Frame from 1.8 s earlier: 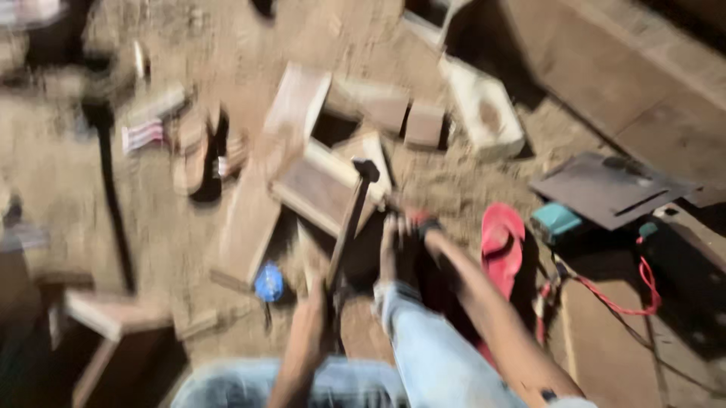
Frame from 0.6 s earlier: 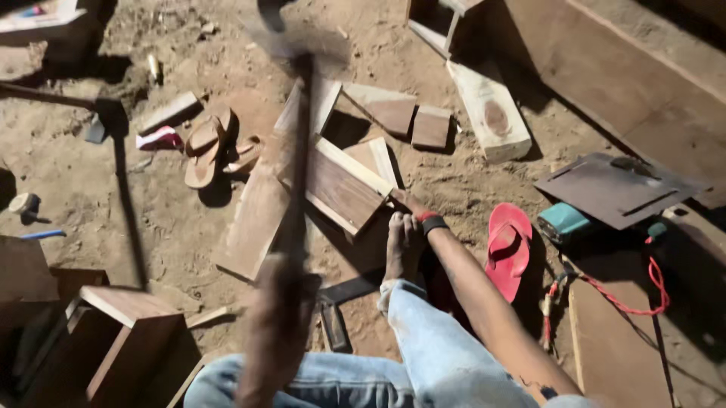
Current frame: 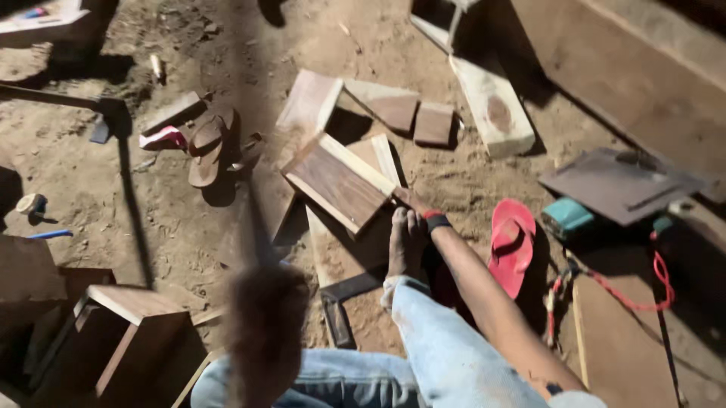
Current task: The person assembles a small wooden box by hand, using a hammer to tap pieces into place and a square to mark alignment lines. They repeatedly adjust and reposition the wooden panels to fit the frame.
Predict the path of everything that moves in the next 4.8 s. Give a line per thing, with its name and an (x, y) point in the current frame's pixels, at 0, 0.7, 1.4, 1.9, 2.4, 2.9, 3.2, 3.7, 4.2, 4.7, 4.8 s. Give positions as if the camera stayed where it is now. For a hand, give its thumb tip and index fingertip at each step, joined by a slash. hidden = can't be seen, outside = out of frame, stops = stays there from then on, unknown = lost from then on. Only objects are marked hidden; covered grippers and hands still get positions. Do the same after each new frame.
wooden-handled hammer: (251, 193) (361, 210) (357, 303) (364, 291) (369, 329) hidden hidden hidden (374, 316) stops
small four-sided wooden box: (339, 185) (342, 183) (349, 159) (373, 169) (364, 178) (349, 186) (323, 220) (379, 3) (333, 67) stops
three-sided wooden frame: (125, 340) (125, 340) (125, 340) (125, 340) (125, 340) (125, 340) (125, 340) (125, 340) (125, 340) (109, 327) (100, 321)
left hand: (289, 299)/(283, 286) (351, 294)/(335, 276) (369, 351)/(368, 341) (361, 313)/(338, 297) (364, 272)/(347, 254) (358, 223)/(349, 226) (338, 254)/(338, 258) (358, 13)/outside (133, 349)/(85, 351) (124, 342)/(121, 337) (121, 335)/(118, 329)
right hand: (380, 181)/(375, 182) (384, 190)/(381, 189) (366, 181)/(364, 166) (380, 218)/(368, 206) (383, 225)/(364, 216) (378, 235)/(354, 225) (363, 269)/(355, 259) (372, 270)/(369, 259) (375, 254)/(375, 247) (389, 262)/(385, 253) (388, 261)/(384, 251)

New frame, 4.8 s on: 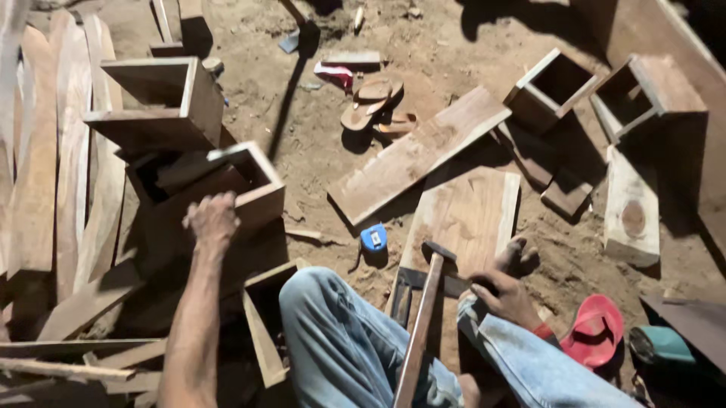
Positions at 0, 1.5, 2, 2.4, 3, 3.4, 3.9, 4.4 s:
three-sided wooden frame: (218, 187) (497, 200) (497, 200) (504, 199) (505, 202) (501, 207) stops
blue tape measure: (373, 238) hidden (445, 207) (450, 203) (458, 197) (505, 259) (471, 211) (467, 217)
left hand: (232, 208)/(233, 201) (394, 234)/(405, 224) (454, 210)/(455, 185) (499, 147)/(525, 131) (453, 215)/(462, 196) (483, 254)/(483, 253) (464, 219)/(466, 214) (461, 230)/(464, 222)
right hand: (476, 287)/(475, 276) (497, 294)/(497, 286) outside/(491, 396) (548, 265)/(543, 241) (482, 237)/(485, 220) (491, 269)/(488, 241) (544, 258)/(537, 262) (537, 270)/(537, 274)

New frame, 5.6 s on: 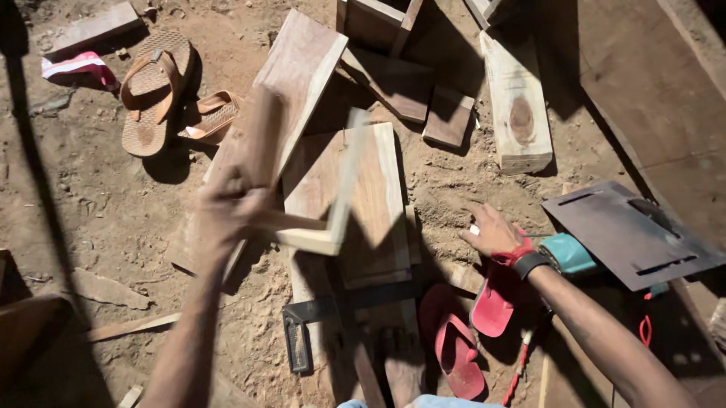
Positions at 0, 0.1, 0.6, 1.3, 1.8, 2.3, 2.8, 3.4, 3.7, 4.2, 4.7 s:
three-sided wooden frame: (301, 181) (229, 178) (98, 248) (330, 175) (330, 175) (340, 219) stops
blue tape measure: (474, 231) (474, 229) (468, 209) (468, 216) (467, 221) (467, 221) (472, 220) (466, 249) (428, 263) (412, 258) (310, 187)
long wooden plank with pale edge: (267, 130) (267, 130) (267, 130) (260, 147) (265, 136) (289, 160) stops
ballpoint pen with blue cap: (383, 276) (383, 276) (383, 276) hidden hidden hidden hidden (437, 254) (453, 267) (456, 257) (490, 197)
left hand: (263, 189)/(256, 174) (193, 199)/(179, 173) (71, 275)/(35, 267) (304, 191)/(287, 159) (312, 188)/(289, 166) (257, 213)/(247, 207) (364, 288)/(365, 288) (422, 280)/(423, 262) (432, 291)/(435, 279) (418, 268)/(408, 238) (325, 193)/(324, 169)
right hand: (462, 231)/(465, 203) (460, 231)/(462, 205) (454, 207)/(462, 188) (320, 35)/(334, 41) (329, 28)/(334, 43) (428, 202)/(419, 196) (456, 233)/(470, 215) (490, 241)/(467, 229) (441, 253)/(422, 241) (425, 252)/(418, 238) (468, 188)/(471, 185)

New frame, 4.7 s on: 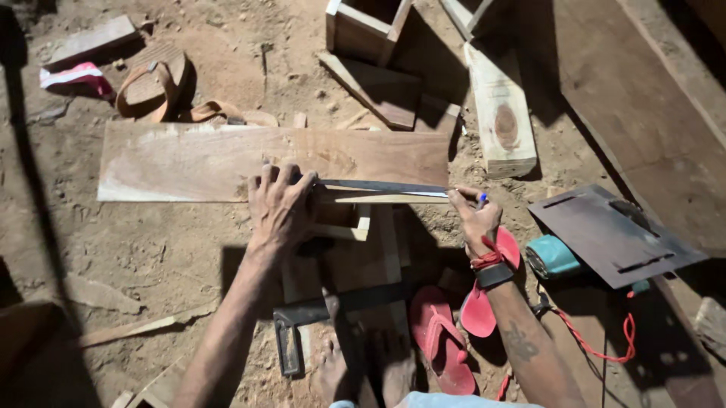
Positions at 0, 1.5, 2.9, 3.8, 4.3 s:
blue tape measure: (301, 190) (302, 203) (302, 205) (249, 304) (235, 316)
ballpoint pen with blue cap: (476, 199) (432, 188) (415, 196) (436, 223) (434, 228)
left hand: (315, 196)/(314, 173) (310, 204)/(312, 192) (312, 203)/(311, 195) (257, 301)/(245, 275) (301, 329)/(269, 306)
right hand: (455, 192)/(458, 188) (411, 187)/(405, 181) (389, 198)/(385, 192) (454, 221)/(449, 224) (447, 181)/(444, 172)

